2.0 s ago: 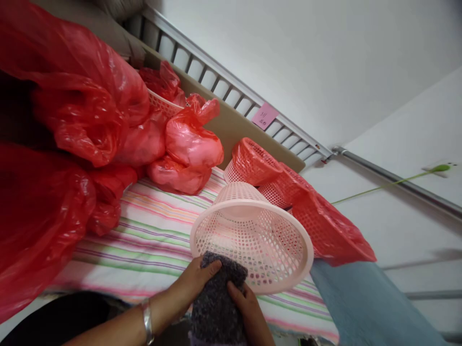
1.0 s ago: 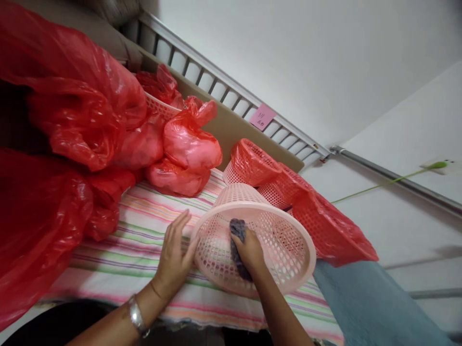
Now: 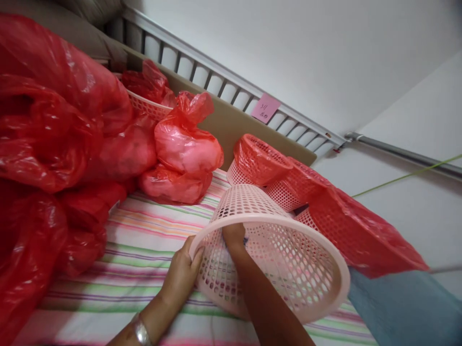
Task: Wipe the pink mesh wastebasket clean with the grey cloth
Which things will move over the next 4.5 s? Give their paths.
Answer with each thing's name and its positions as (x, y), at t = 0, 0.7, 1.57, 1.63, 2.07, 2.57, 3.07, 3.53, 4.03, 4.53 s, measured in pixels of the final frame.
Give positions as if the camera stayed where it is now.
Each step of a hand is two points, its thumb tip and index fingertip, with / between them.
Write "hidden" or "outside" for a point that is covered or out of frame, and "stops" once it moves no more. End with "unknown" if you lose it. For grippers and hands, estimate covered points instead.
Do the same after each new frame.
pink mesh wastebasket: (263, 253) (262, 254) (260, 256) (260, 257) (259, 257) (267, 255) (272, 263) (272, 260) (271, 266) (260, 249)
grey cloth: (242, 240) (211, 260) (216, 251) (212, 262) (228, 254) (231, 263) (229, 268) (236, 252) (217, 278) (227, 240)
left hand: (203, 245)/(205, 236) (201, 246)/(204, 236) (199, 240)/(204, 230) (199, 241)/(205, 231) (197, 245)/(206, 229) (209, 270)/(216, 271) (206, 264)/(213, 268) (210, 264)/(216, 264) (205, 258)/(211, 264) (194, 245)/(199, 246)
right hand: (227, 217)/(227, 217) (211, 261)/(212, 252) (215, 246)/(219, 241) (212, 262)/(216, 253) (225, 227)/(226, 225) (226, 231)/(225, 229) (229, 245)/(232, 244) (233, 226)/(232, 225) (217, 278)/(218, 272) (224, 216)/(226, 219)

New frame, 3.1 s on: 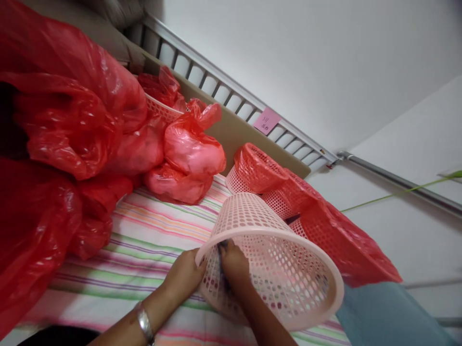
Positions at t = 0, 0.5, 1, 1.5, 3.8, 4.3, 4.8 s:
pink mesh wastebasket: (265, 262) (265, 261) (264, 266) (255, 249) (257, 256) (254, 255) (250, 253)
grey cloth: (223, 268) (230, 254) (212, 276) (222, 242) (228, 247) (216, 255) (211, 246)
left hand: (204, 260)/(210, 265) (207, 261)/(212, 262) (204, 255)/(208, 261) (194, 241)/(199, 243) (205, 244)/(207, 253) (210, 257)/(207, 268) (196, 240)/(196, 250)
right hand: (224, 246)/(227, 245) (229, 228)/(228, 228) (212, 275)/(213, 270) (221, 219)/(223, 221) (228, 221)/(223, 218) (219, 251)/(220, 245) (214, 237)/(214, 232)

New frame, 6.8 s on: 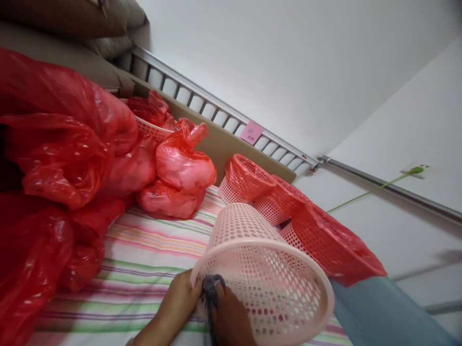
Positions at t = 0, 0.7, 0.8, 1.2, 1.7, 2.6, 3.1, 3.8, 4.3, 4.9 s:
pink mesh wastebasket: (259, 277) (252, 264) (254, 265) (253, 265) (252, 267) (253, 265) (245, 266) (247, 262) (248, 266) (255, 267)
grey cloth: (211, 291) (218, 271) (216, 266) (209, 263) (219, 260) (223, 259) (197, 285) (213, 260) (208, 282) (228, 268)
left hand: (201, 275)/(205, 288) (205, 274)/(209, 282) (205, 273)/(207, 284) (200, 270)/(203, 279) (198, 269)/(199, 279) (194, 264)/(198, 272) (192, 263)/(193, 274) (194, 253)/(199, 260) (191, 264)/(196, 256) (201, 280)/(204, 269)
right hand: (216, 302)/(212, 288) (220, 242)/(217, 240) (217, 256)/(215, 252) (214, 261)/(211, 256) (218, 234)/(216, 232) (221, 235)/(219, 234) (201, 296)/(197, 287) (210, 239)/(213, 238) (211, 280)/(210, 271) (225, 242)/(224, 239)

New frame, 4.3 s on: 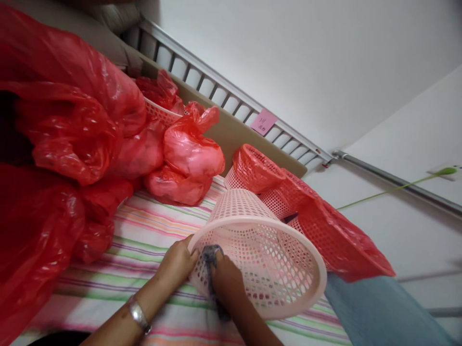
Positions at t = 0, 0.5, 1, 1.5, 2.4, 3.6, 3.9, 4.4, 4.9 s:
pink mesh wastebasket: (253, 255) (261, 256) (263, 265) (263, 262) (253, 269) (256, 267) (257, 260) (252, 263) (258, 263)
grey cloth: (212, 266) (231, 255) (217, 284) (229, 254) (203, 258) (220, 264) (226, 254) (209, 263) (223, 262)
left hand: (197, 248)/(202, 241) (206, 263)/(209, 254) (207, 268)/(213, 274) (200, 254)/(203, 261) (192, 244)/(192, 253) (194, 257)/(195, 264) (197, 254)/(200, 259) (198, 256)/(200, 265) (198, 258)/(201, 265)
right hand: (214, 264)/(214, 256) (229, 230)/(228, 227) (218, 292)/(216, 281) (227, 231)/(226, 228) (208, 252)/(209, 245) (220, 244)/(221, 242) (222, 228)/(222, 226) (210, 259)/(214, 254) (220, 235)/(221, 234)

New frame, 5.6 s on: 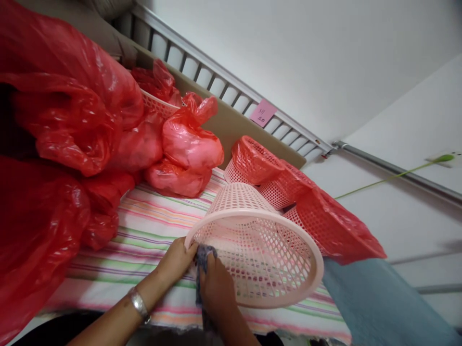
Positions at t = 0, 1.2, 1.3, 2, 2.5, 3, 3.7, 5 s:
grey cloth: (203, 265) (208, 252) (203, 274) (224, 240) (210, 262) (221, 246) (211, 246) (207, 260)
left hand: (200, 241)/(201, 249) (200, 250)/(198, 265) (198, 250)/(197, 264) (198, 249)/(200, 252) (203, 256)/(203, 265) (199, 250)/(203, 256) (200, 247)/(197, 255) (196, 245)/(199, 254)
right hand: (205, 266)/(205, 260) (210, 248)/(212, 242) (206, 279)/(205, 266) (220, 218)/(221, 214) (212, 262)/(213, 255) (219, 221)/(219, 220) (213, 239)/(215, 235) (209, 258)/(209, 253)

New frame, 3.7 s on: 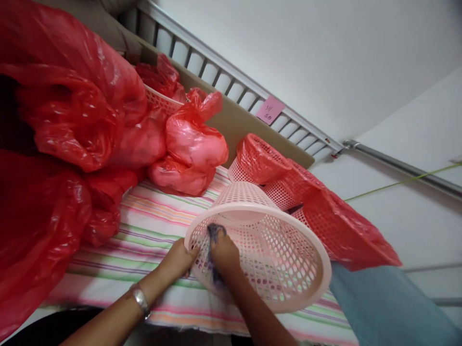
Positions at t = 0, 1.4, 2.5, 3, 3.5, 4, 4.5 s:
pink mesh wastebasket: (255, 247) (253, 243) (258, 244) (262, 248) (265, 248) (269, 253) (264, 241)
grey cloth: (214, 245) (209, 259) (217, 262) (222, 261) (227, 259) (229, 258) (232, 238)
left hand: (202, 246)/(199, 254) (198, 244)/(200, 254) (208, 260)/(211, 268) (200, 253)/(205, 261) (214, 255)/(215, 263) (212, 251)/(216, 259) (212, 242)/(212, 251)
right hand: (215, 238)/(217, 234) (211, 257)/(211, 252) (220, 261)/(219, 255) unknown

